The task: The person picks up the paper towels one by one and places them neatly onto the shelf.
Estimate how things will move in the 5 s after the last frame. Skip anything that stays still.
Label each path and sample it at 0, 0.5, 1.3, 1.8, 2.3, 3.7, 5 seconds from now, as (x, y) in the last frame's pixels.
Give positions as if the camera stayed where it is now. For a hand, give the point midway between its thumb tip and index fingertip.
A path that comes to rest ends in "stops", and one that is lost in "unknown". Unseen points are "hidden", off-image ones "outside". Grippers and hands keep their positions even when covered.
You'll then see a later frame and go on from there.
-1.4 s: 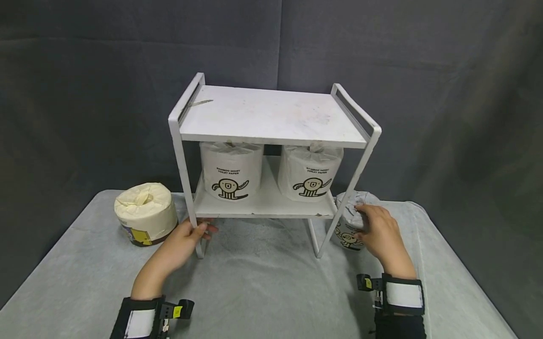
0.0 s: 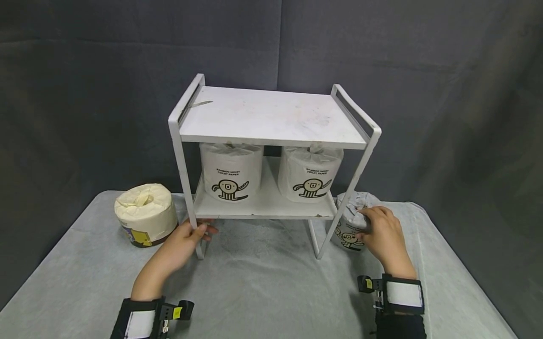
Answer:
grey-wrapped toilet paper roll: (357, 221) (357, 221) (359, 220) (362, 217) (367, 210) (400, 187) (450, 168)
right hand: (355, 221) (355, 220) (356, 219) (359, 215) (363, 209) (399, 198) (427, 189)

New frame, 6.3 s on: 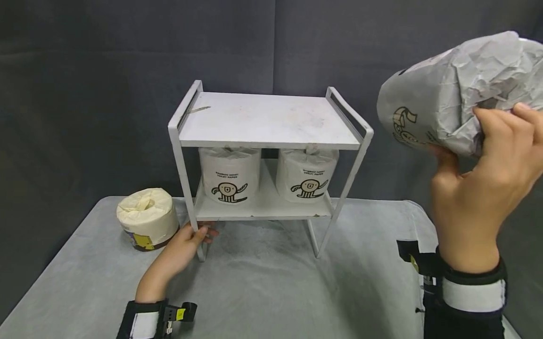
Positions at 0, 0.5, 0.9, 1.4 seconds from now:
grey-wrapped toilet paper roll: (459, 94) (434, 76) (415, 60) hidden
right hand: (443, 125) (424, 106) (405, 90) unknown

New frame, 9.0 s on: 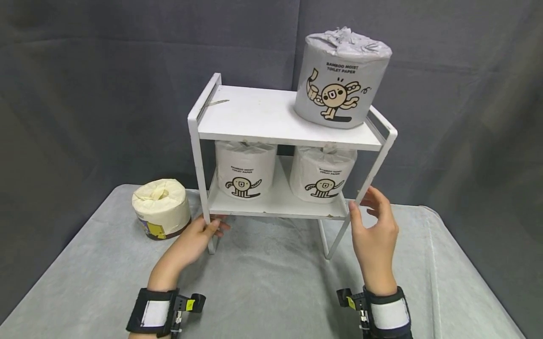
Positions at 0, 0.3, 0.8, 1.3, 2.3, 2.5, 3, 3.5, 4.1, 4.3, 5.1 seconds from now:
left hand: (227, 216) (225, 221) (210, 224) (194, 205) (177, 202) (175, 204) (178, 205) (178, 209) (178, 211) stops

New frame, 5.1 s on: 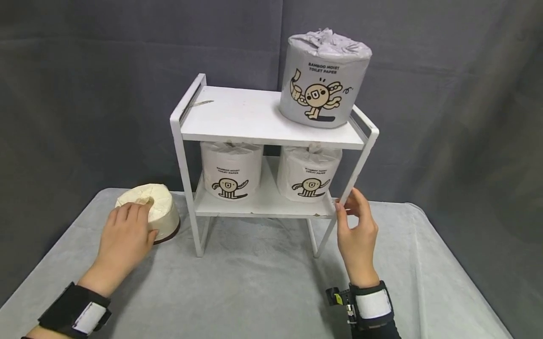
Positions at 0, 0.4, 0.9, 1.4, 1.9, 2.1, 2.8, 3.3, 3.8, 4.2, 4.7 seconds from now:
cream-wrapped toilet paper roll: (148, 215) (148, 214) (150, 214) (151, 213) (151, 214) (151, 214) (136, 221) (135, 237) (148, 241) (174, 253) (197, 258)
left hand: (160, 214) (161, 216) (165, 214) (165, 211) (166, 211) (165, 212) (151, 222) (148, 235) (160, 243) (184, 257) (204, 265)

